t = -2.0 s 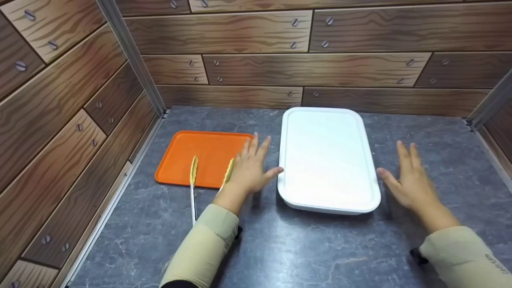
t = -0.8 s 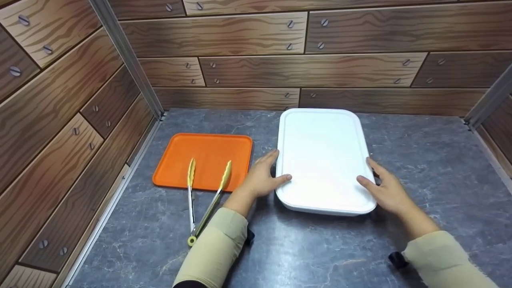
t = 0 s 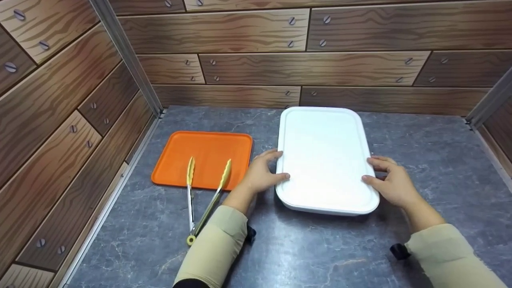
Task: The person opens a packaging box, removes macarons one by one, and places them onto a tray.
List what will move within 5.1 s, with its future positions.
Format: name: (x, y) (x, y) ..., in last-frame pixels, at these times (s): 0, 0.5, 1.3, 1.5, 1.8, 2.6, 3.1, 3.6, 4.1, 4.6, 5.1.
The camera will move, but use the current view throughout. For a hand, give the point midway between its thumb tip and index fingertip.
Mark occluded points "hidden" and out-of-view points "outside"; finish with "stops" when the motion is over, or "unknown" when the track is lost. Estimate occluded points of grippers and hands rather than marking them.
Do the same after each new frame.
white plastic box lid: (326, 158) (325, 158) (329, 151) (331, 149) (337, 149) (351, 154) (374, 155) (399, 159) (424, 159) (426, 158) (435, 163)
left hand: (292, 166) (292, 167) (292, 161) (292, 159) (293, 157) (306, 158) (328, 159) (349, 169) (377, 173) (385, 177) (398, 187)
right hand: (370, 171) (370, 171) (377, 167) (381, 171) (391, 182) (409, 197) (433, 203) (464, 211) (492, 213) (497, 208) outside

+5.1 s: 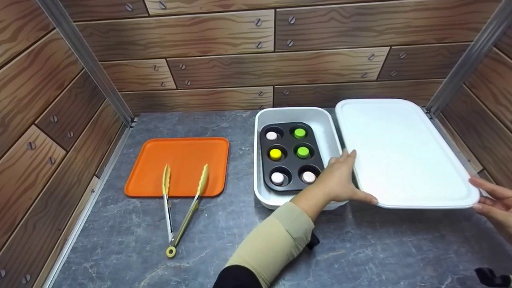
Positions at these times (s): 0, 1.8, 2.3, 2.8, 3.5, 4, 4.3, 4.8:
white plastic box lid: (400, 151) (417, 164) (408, 168) (401, 170) (394, 163) stops
left hand: (370, 177) (400, 196) (391, 200) (386, 203) (391, 210) (376, 197) (341, 194) (326, 192)

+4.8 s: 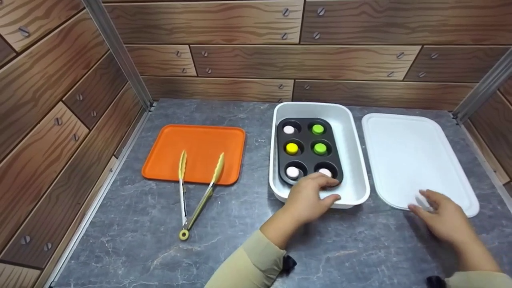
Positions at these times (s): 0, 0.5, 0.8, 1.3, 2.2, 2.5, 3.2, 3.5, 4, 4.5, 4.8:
metal tongs with yellow tips: (195, 189) (195, 189) (195, 189) (197, 183) (194, 191) (200, 182) (241, 159) (264, 156) (282, 163) (291, 162) (299, 166)
left hand: (342, 190) (270, 164) (225, 161) (201, 179) (203, 198) (208, 189) (244, 169) (260, 169) (270, 174) (280, 173) (289, 175)
right hand: (415, 200) (374, 188) (368, 189) stops

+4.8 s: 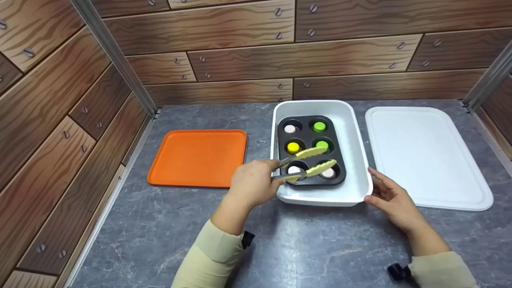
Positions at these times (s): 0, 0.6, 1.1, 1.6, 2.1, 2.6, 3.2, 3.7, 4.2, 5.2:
metal tongs with yellow tips: (297, 166) (304, 172) (306, 171) (306, 171) (309, 170) (308, 170) (307, 164) (296, 152) (278, 142) (230, 137)
pale pink macaron: (327, 173) (327, 173) (327, 173) (327, 173) (326, 171) (327, 170) (333, 161) (322, 144) (301, 130) (251, 120)
left hand: (289, 175) (296, 181) (297, 182) (298, 179) (302, 173) (298, 177) (300, 175) (290, 162) (274, 155) (234, 148)

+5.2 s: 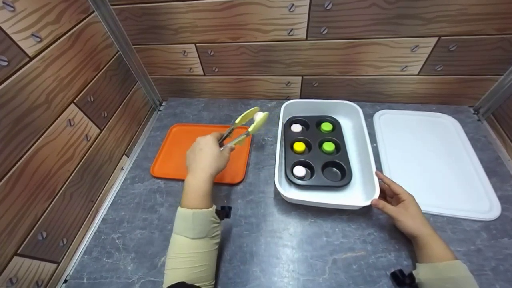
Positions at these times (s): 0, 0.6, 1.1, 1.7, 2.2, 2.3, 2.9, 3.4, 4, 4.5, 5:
metal tongs with yellow tips: (237, 134) (223, 138) (220, 144) (221, 148) (217, 142) (219, 140) (262, 141) (295, 145) (306, 150) (312, 149) (314, 148)
pale pink macaron: (258, 117) (240, 124) (236, 130) (236, 134) stops
left hand: (240, 145) (226, 151) (224, 157) (226, 161) (222, 156) (223, 156) (260, 156) (289, 158) (299, 161) (303, 159) (305, 155)

